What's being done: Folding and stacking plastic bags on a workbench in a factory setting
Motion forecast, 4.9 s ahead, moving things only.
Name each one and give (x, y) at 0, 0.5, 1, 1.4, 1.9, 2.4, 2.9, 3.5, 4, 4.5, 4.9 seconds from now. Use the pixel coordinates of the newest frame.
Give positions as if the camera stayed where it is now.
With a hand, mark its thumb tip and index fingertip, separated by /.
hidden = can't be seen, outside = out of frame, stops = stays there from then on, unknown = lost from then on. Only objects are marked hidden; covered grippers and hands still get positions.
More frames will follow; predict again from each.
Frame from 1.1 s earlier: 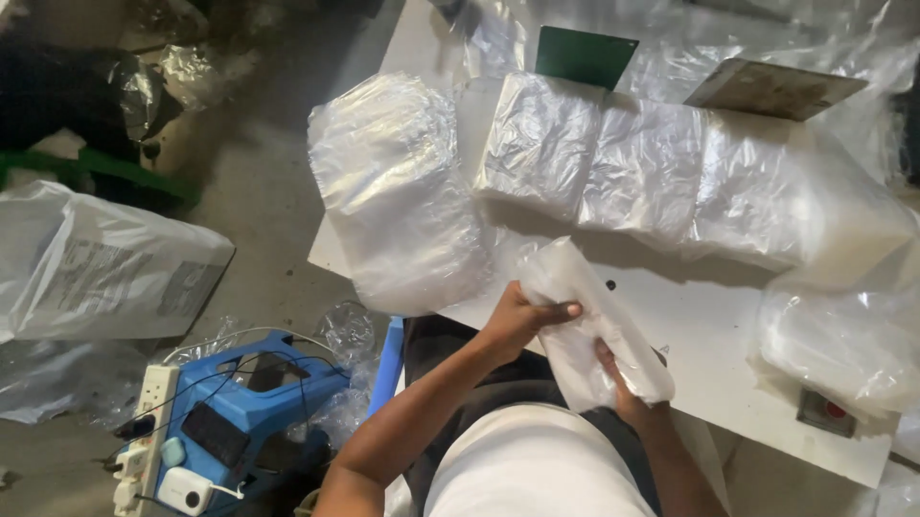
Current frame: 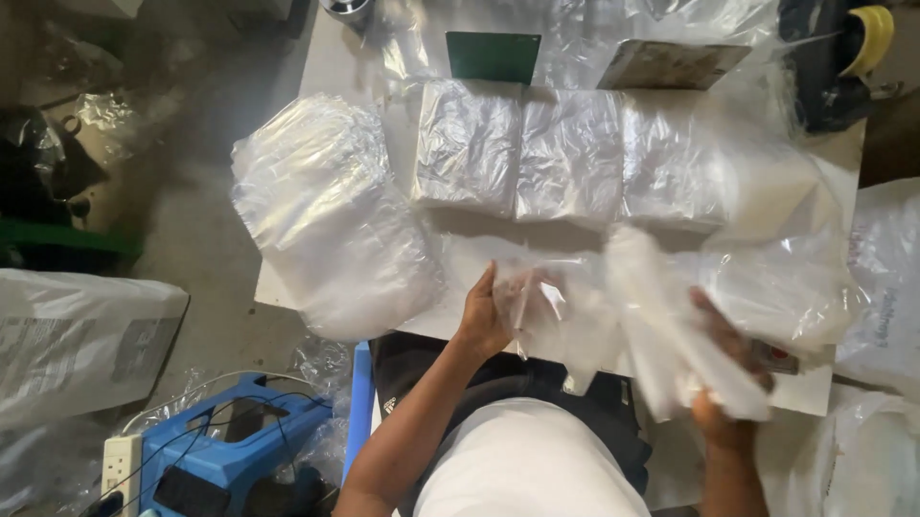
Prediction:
folded bundle of plastic bags: (676, 337) (636, 331) (577, 311) (586, 292) (545, 263) (550, 308) (533, 298) stops
clear plastic packing bag: (553, 309) (553, 304) (547, 307) (569, 286) (566, 282) (553, 308) (546, 300) stops
loose crumpled clear plastic bag: hidden hidden hidden hidden hidden hidden (705, 80) (705, 80) (669, 156) (582, 353) (580, 413)
left hand: (494, 266)/(539, 274) (513, 272)/(512, 282) (509, 292)/(520, 278) (540, 306)/(545, 304) (618, 417)/(630, 409) (535, 300)/(524, 254) (567, 156)/(600, 96) outside/(629, 4) (635, 204)/(664, 184) (531, 326)/(528, 325) (540, 377)/(547, 343)
right hand: (683, 342)/(690, 310) (653, 358)/(645, 313) (600, 332)/(594, 299) (593, 313)/(602, 287) (606, 259)/(591, 249) (629, 286)/(644, 256) (816, 186)/(703, 139) (792, 36)/(774, 11) (647, 245)/(642, 236) (849, 206)/(846, 199) (786, 131)/(820, 110)

